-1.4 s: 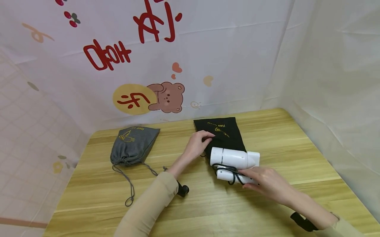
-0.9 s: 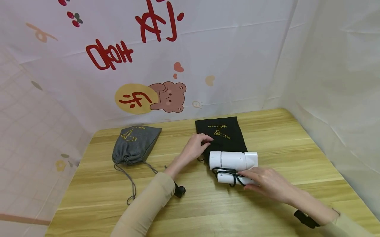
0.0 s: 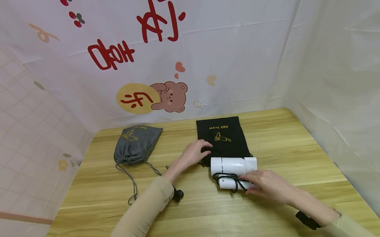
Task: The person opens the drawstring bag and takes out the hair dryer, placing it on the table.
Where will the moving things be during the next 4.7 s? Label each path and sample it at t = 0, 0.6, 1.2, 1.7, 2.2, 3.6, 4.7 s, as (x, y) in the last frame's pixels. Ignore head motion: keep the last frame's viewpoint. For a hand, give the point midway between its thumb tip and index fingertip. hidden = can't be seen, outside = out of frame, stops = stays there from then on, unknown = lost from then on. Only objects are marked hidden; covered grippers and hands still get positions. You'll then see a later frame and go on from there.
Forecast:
left hand: (212, 150) (213, 152) (213, 155) (213, 156) (207, 151) (153, 152) (130, 147)
right hand: (244, 187) (249, 189) (251, 191) (251, 190) (243, 176) (188, 166) (159, 167)

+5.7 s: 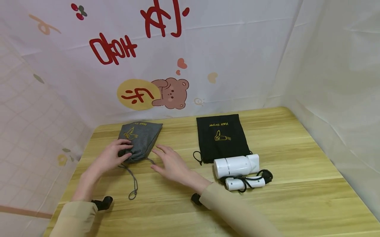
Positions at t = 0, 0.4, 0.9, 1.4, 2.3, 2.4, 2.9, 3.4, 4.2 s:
gray drawstring bag: (139, 140) (138, 140) (138, 140) (141, 140) (152, 142) (154, 143) (165, 144) (170, 146) (170, 146)
left hand: (131, 152) (133, 152) (139, 150) (142, 150) (154, 153) (156, 153) (168, 156) (176, 158) (173, 159)
right hand: (151, 158) (151, 158) (150, 153) (150, 153) (163, 156) (165, 157) (177, 160) (187, 161) (185, 163)

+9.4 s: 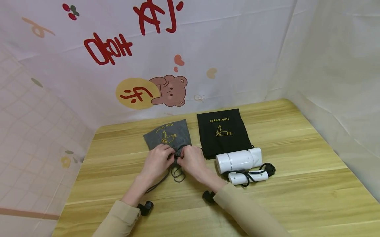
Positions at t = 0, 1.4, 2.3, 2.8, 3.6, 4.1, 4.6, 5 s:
left hand: (174, 156) (173, 152) (173, 150) (169, 146) (167, 145) (167, 144) (159, 144) (154, 141)
right hand: (183, 160) (184, 158) (184, 158) (187, 161) (190, 161) (184, 159) (189, 161) (193, 163)

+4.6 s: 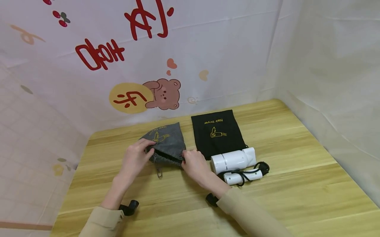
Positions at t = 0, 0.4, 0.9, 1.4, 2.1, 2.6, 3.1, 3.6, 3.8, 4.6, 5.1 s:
left hand: (155, 147) (149, 145) (154, 148) (147, 145) (148, 147) (147, 150) (143, 151) (157, 155) (157, 154) (162, 147) (164, 152)
right hand: (185, 163) (188, 165) (182, 157) (187, 158) (186, 156) (189, 160) (188, 161) (188, 162) (188, 161) (178, 168) (178, 171)

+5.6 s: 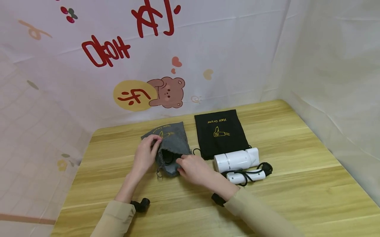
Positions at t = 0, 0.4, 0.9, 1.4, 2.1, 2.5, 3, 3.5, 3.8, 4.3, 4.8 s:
black hair dryer: (169, 157) (169, 157) (169, 157) (169, 157) (172, 149) (172, 148) (173, 148) (173, 145) (173, 148) (177, 154) (179, 153)
left hand: (161, 141) (167, 147) (166, 147) (160, 140) (160, 142) (161, 142) (161, 143) (160, 140) (160, 140) (165, 144) (166, 146)
right hand: (178, 168) (180, 154) (181, 153) (177, 152) (177, 150) (177, 149) (177, 151) (177, 146) (178, 150) (179, 157) (181, 156)

